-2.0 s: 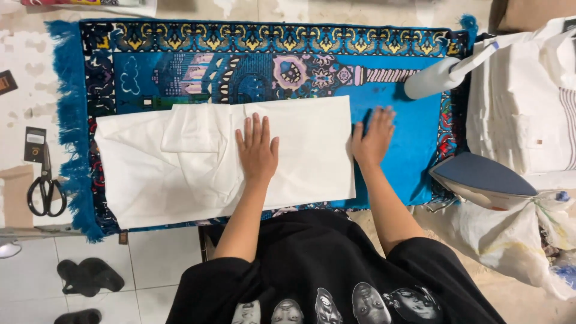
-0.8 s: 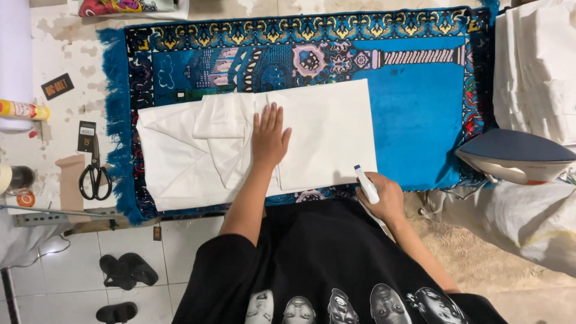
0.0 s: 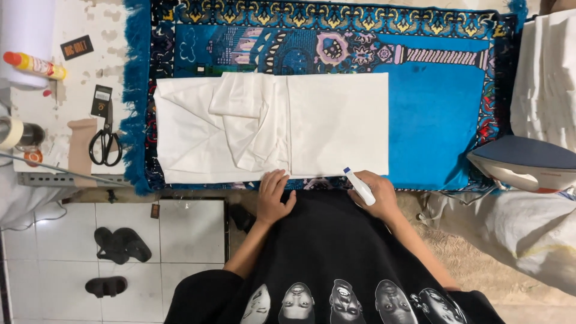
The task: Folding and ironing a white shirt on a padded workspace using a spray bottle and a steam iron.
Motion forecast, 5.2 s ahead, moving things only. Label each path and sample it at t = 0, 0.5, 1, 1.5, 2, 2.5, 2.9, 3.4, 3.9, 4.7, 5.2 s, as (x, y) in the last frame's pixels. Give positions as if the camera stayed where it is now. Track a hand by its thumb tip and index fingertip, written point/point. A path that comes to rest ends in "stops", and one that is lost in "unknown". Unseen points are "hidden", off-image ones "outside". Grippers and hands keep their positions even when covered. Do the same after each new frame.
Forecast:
white shirt: (272, 127) (271, 128) (270, 127) (271, 125) (269, 124) (271, 124) (269, 128) (268, 128) (263, 127) (247, 121) (247, 121)
white spray bottle: (364, 193) (362, 179) (397, 174) (375, 197) (405, 209) (425, 154) (450, 68) stops
white and orange iron: (527, 165) (527, 165) (527, 165) (527, 165) (527, 165) (527, 165) (527, 165) (527, 165) (514, 168) (338, 136) (295, 109)
left hand: (295, 191)/(290, 175) (300, 176)/(294, 177) (297, 173)/(292, 172) (298, 175)/(293, 173) (296, 176)/(294, 174) (296, 173)/(292, 170) (282, 163)/(291, 174) (296, 172)/(296, 174) (288, 178)/(293, 176) (169, 185)/(170, 183) (137, 180)/(129, 175)
right hand: (350, 192)/(349, 180) (347, 174)/(351, 161) (388, 159)/(397, 150) (359, 196)/(360, 186) (388, 204)/(393, 194) (417, 137)/(432, 128) (449, 49)/(487, 40) (470, 173)/(482, 180) (505, 180)/(519, 178) (346, 122)/(348, 126) (301, 90)/(304, 101)

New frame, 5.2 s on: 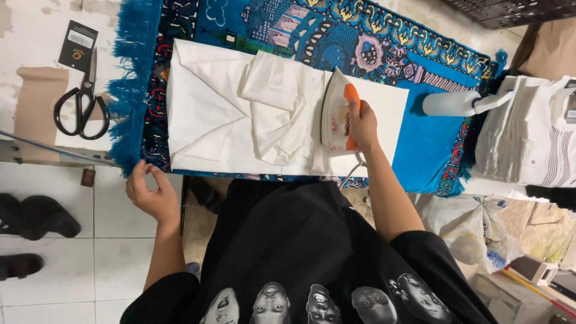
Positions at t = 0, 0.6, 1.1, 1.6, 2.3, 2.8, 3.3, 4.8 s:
white and orange iron: (341, 114) (336, 111) (336, 120) (340, 149) (337, 170) (376, 167) (381, 115) (343, 161)
left hand: (150, 168)/(142, 162) (165, 122)/(145, 101) (165, 117)/(159, 93) (168, 117)/(158, 94) (172, 117)/(161, 93) (172, 115)/(159, 89) stops
right hand: (354, 99)/(348, 107) (345, 94)/(342, 102) (345, 105)/(342, 118) (348, 134)/(346, 146) (344, 164)/(344, 176) (394, 158)/(388, 173) (397, 95)/(390, 105) (352, 149)/(349, 156)

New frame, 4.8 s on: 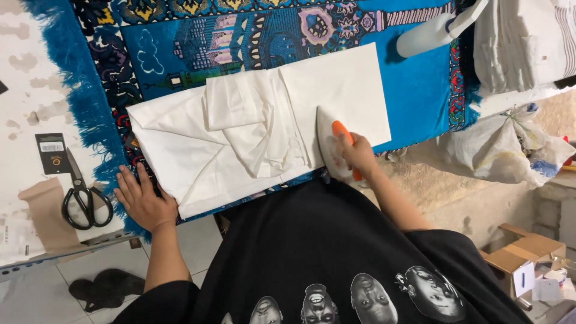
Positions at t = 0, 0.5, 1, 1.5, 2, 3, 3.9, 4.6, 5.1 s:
white and orange iron: (337, 146) (306, 95) (343, 93) (325, 100) (348, 144) (372, 113) (358, 163) (490, 85) (481, 100)
left hand: (158, 179)/(138, 162) (157, 181)/(138, 164) (156, 181)/(136, 164) (156, 181)/(136, 164) (159, 182)/(138, 162) (308, 177)/(311, 156) (282, 170)/(267, 148) (306, 163)/(300, 144) (325, 139)/(311, 124)
right hand: (341, 133)/(342, 137) (305, 70)/(308, 83) (346, 64)/(350, 81) (328, 72)/(329, 84) (347, 127)/(352, 138) (370, 92)/(364, 108) (346, 151)/(352, 158) (471, 94)/(489, 87) (447, 110)/(473, 112)

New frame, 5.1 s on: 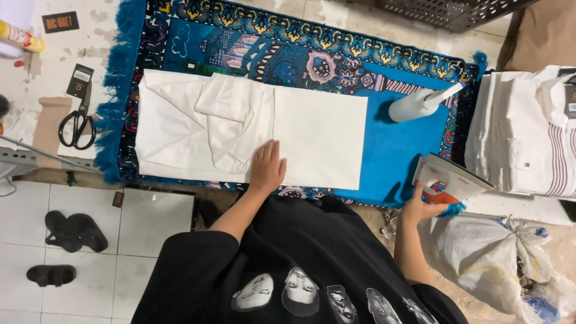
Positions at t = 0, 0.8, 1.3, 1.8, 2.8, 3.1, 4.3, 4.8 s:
white shirt: (251, 131) (250, 131) (249, 133) (249, 131) (268, 140) (272, 140) (267, 139) (267, 141)
left hand: (286, 160)/(279, 142) (270, 127)/(266, 122) (273, 145)/(270, 129) (280, 150)/(265, 129) (232, 128)/(228, 109) (235, 126)/(230, 111) (251, 100)/(246, 75) (241, 103)/(233, 78)
right hand: (419, 186)/(445, 197) (348, 151)/(363, 148) (350, 147)/(355, 148) (344, 139)/(351, 137) (276, 148)/(288, 131) (282, 152)/(303, 133) (295, 116)/(315, 103) (312, 120)/(324, 106)

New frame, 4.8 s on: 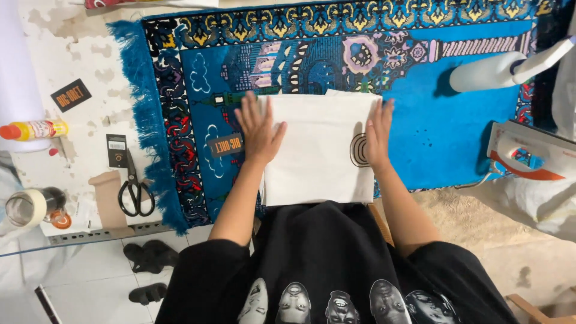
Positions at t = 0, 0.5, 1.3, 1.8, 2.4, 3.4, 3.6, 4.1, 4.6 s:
white shirt: (319, 148) (319, 145) (370, 135) (372, 137) (375, 138) stops
white spray bottle: (497, 71) (497, 71) (497, 71) (497, 71) (497, 71) (439, 195) (437, 204) (438, 218) (449, 221)
left hand: (286, 121)/(269, 96) (278, 169)/(261, 161) (354, 189)/(338, 169) (347, 155)/(335, 135) (344, 122)/(321, 98) (355, 191)/(345, 172) (362, 153)/(350, 139) (324, 117)/(322, 122) (344, 124)/(343, 131)
right hand: (369, 119)/(379, 98) (362, 160)/(371, 159) (423, 152)/(442, 132) (416, 134)/(425, 112) (398, 104)/(404, 78) (424, 196)/(430, 172) (416, 206)/(423, 191) (422, 226)/(425, 213) (433, 227)/(436, 213)

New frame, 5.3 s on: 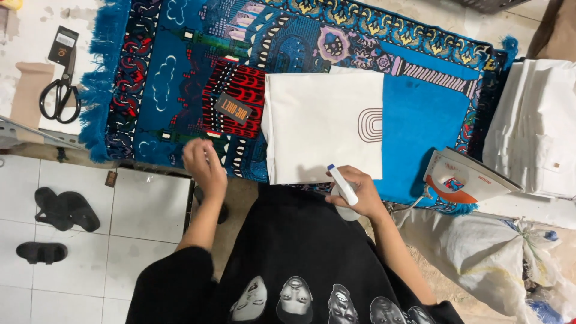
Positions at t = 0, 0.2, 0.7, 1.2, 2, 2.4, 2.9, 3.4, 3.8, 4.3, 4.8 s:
white spray bottle: (345, 195) (363, 219) (392, 232) (364, 208) (424, 111) (421, 117) stops
white and orange iron: (465, 180) (465, 180) (465, 180) (465, 180) (465, 180) (465, 180) (462, 188) (356, 152) (311, 154) (286, 122) (286, 141)
left hand: (207, 146)/(211, 147) (260, 211)/(264, 218) (263, 222)/(259, 227) (256, 216)/(250, 226) (225, 211)/(218, 203) (229, 193)/(220, 186) (285, 176)/(267, 161) (281, 184)/(272, 179) (263, 182)/(262, 180) (258, 177)/(258, 174) (244, 167)/(246, 156)
right hand: (323, 199)/(328, 185) (343, 221)/(344, 209) (380, 223)/(389, 217) (345, 212)/(350, 199) (424, 95)/(461, 93) (442, 185)/(473, 202) (446, 193)/(457, 196) (362, 152)/(371, 143) (311, 153)/(317, 145) (277, 113)/(293, 111) (276, 136)/(294, 129)

